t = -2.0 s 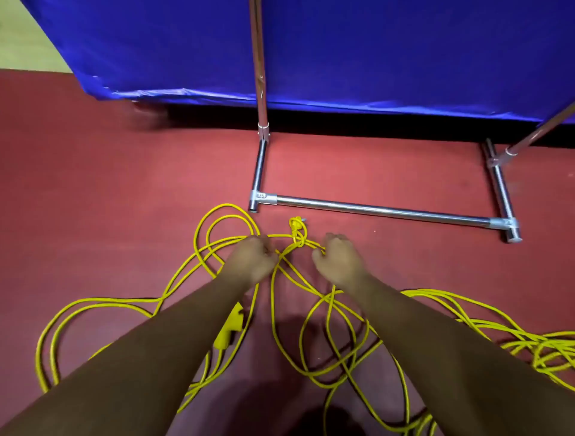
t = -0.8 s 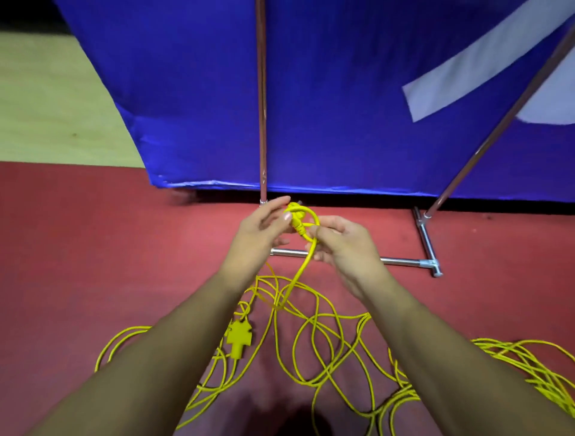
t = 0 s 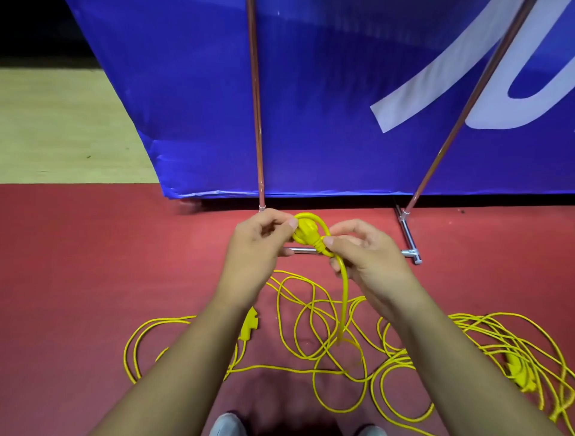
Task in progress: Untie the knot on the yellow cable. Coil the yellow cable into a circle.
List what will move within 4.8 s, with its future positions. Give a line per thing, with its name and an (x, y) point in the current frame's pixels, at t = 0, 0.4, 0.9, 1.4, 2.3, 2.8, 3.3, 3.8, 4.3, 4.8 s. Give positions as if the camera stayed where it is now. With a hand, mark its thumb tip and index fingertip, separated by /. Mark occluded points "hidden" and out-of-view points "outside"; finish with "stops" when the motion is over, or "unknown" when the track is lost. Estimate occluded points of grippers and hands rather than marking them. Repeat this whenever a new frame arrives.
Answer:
yellow extension cable: (314, 241) (312, 246) (307, 247) (303, 224) (301, 252) (305, 258) (290, 229) (296, 238) (296, 267) (294, 198)
left hand: (294, 220)/(300, 225) (304, 221)/(304, 222) (298, 235)/(292, 222) (271, 213)/(276, 202) (271, 241)/(279, 220) (302, 270)/(292, 289) (262, 234)/(258, 235) (279, 245)/(283, 260) (291, 293)/(286, 309) (236, 199)/(243, 212)
right hand: (323, 241)/(326, 234) (316, 239)/(318, 234) (323, 225)/(321, 229) (314, 235)/(309, 229) (320, 253)/(322, 266) (316, 239)/(313, 245) (329, 232)/(326, 232) (333, 225)/(332, 232) (337, 221)/(336, 225) (360, 232)/(363, 238)

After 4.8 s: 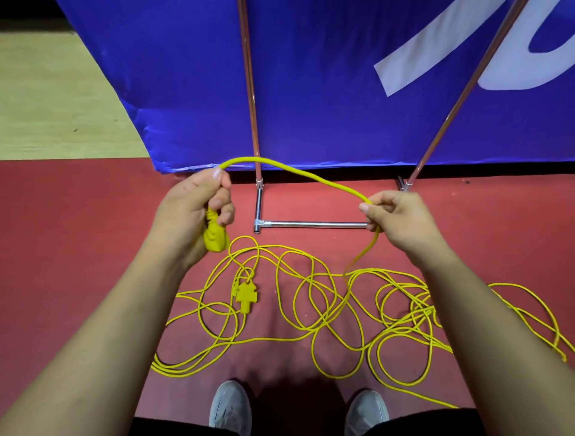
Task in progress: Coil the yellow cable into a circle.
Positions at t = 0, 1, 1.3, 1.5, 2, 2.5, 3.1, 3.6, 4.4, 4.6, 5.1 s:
yellow extension cable: (287, 169) (279, 238) (274, 245) (276, 241) (277, 247) (265, 250) (271, 258) (271, 261) (263, 238) (252, 234) (262, 255)
left hand: (222, 170)/(231, 185) (264, 203)/(269, 224) (284, 226)/(292, 243) (284, 223)/(289, 241) (284, 229)/(300, 247) (270, 236)/(282, 251) (269, 219)/(277, 236) (282, 245)/(292, 265) (229, 179)/(233, 202) (218, 175)/(233, 197) (277, 218)/(281, 240)
right hand: (360, 205)/(363, 211) (330, 211)/(327, 214) (324, 216)/(323, 217) (304, 222)/(305, 223) (313, 226)/(317, 227) (327, 222)/(327, 225) (319, 237)/(325, 239) (303, 236)/(304, 232) (343, 220)/(342, 225) (336, 218)/(338, 220) (302, 276)/(309, 286)

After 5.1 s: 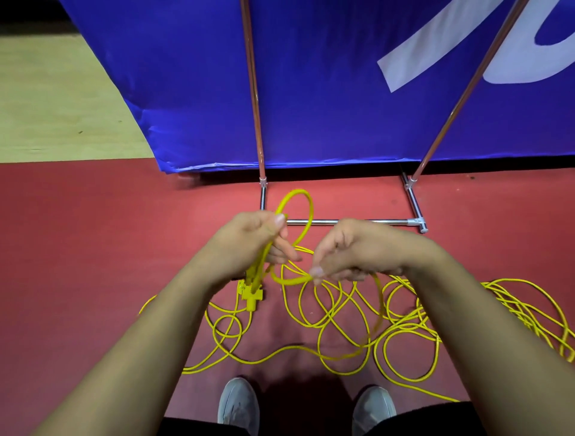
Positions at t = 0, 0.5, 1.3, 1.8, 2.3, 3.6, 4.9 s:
yellow extension cable: (270, 252) (266, 254) (277, 261) (281, 249) (271, 267) (290, 263) (258, 225)
left hand: (284, 215)/(288, 237) (281, 231)/(277, 254) (283, 219)/(289, 236) (276, 208)/(277, 226) (286, 236)/(293, 253) (294, 228)/(280, 255) (229, 171)/(236, 195)
right hand: (309, 272)/(317, 282) (338, 209)/(338, 212) (299, 226)/(292, 230) (319, 225)/(321, 230) (295, 235)/(297, 239) (316, 235)/(322, 237) (342, 230)/(348, 231)

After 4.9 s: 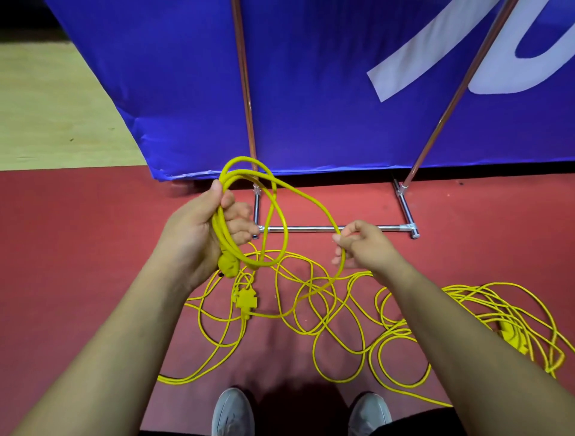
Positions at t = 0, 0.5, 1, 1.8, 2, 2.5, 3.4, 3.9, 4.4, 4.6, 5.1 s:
yellow extension cable: (252, 234) (268, 265) (258, 268) (254, 269) (266, 276) (254, 269) (290, 276) (290, 267) (295, 271) (286, 264) (254, 222)
left hand: (222, 181)/(230, 206) (288, 232)/(288, 255) (272, 238)/(274, 259) (266, 239)/(270, 259) (276, 239)/(282, 259) (264, 240)/(267, 259) (285, 251)/(280, 255) (273, 214)/(284, 246) (286, 225)/(290, 252) (273, 217)/(274, 244) (212, 169)/(217, 191)
right hand: (334, 238)/(341, 239) (295, 240)/(299, 251) (326, 218)/(326, 226) (320, 213)/(331, 217) (288, 237)/(296, 240) (328, 213)/(331, 216) (317, 246)/(327, 246) (322, 232)/(328, 230) (323, 227)/(328, 227) (319, 227)/(326, 227) (322, 264)/(327, 265)

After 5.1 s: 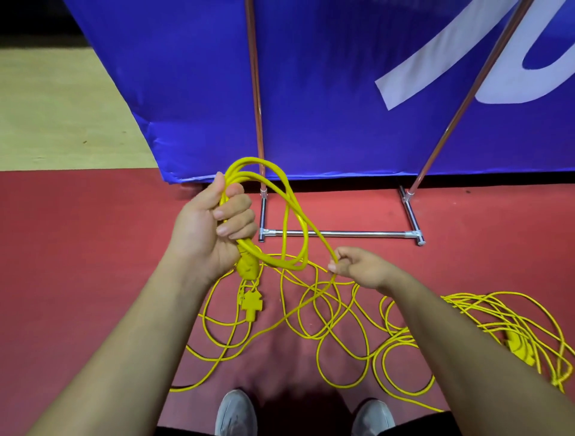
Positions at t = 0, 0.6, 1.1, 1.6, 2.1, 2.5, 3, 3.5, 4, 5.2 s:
yellow extension cable: (265, 225) (253, 245) (278, 243) (273, 277) (256, 263) (276, 284) (279, 255) (278, 255) (296, 257) (244, 232)
left hand: (227, 172)/(233, 194) (263, 197)/(270, 221) (263, 191)/(271, 214) (298, 235)/(299, 263) (268, 214)/(272, 239) (293, 241)/(297, 267) (261, 194)/(267, 223) (287, 214)/(296, 234) (290, 203)/(285, 230) (252, 186)/(255, 207)
right hand: (329, 267)/(334, 269) (329, 298)/(340, 303) (338, 247)/(338, 250) (301, 244)/(305, 252) (345, 218)/(348, 223) (303, 236)/(314, 247) (333, 258)/(334, 260) (370, 204)/(358, 211) (348, 210)/(343, 218) (338, 255)/(337, 266)

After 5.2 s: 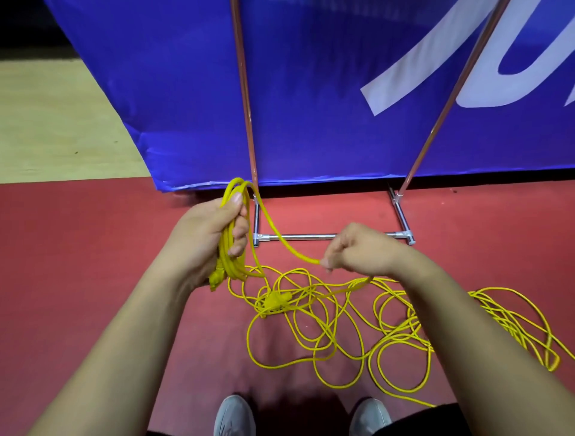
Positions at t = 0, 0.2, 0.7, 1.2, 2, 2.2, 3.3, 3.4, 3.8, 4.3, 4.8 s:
yellow extension cable: (235, 238) (256, 251) (269, 254) (261, 274) (252, 267) (269, 277) (224, 169) (231, 187) (258, 226) (263, 238) (241, 236)
left hand: (242, 195)/(245, 214) (278, 221)/(277, 237) (262, 206)/(269, 221) (280, 240)/(284, 259) (263, 233)/(270, 250) (270, 230)/(276, 251) (210, 64)/(214, 93) (217, 95)/(217, 123) (236, 158)/(241, 186) (238, 185)/(243, 200) (245, 193)/(252, 202)
right hand: (327, 257)/(327, 267) (304, 280)/(312, 290) (320, 254)/(322, 257) (293, 242)/(298, 252) (303, 232)/(299, 239) (289, 234)/(291, 243) (360, 120)/(354, 141) (362, 152)/(363, 161) (341, 184)/(336, 185) (327, 224)/(326, 235) (306, 262)/(312, 270)

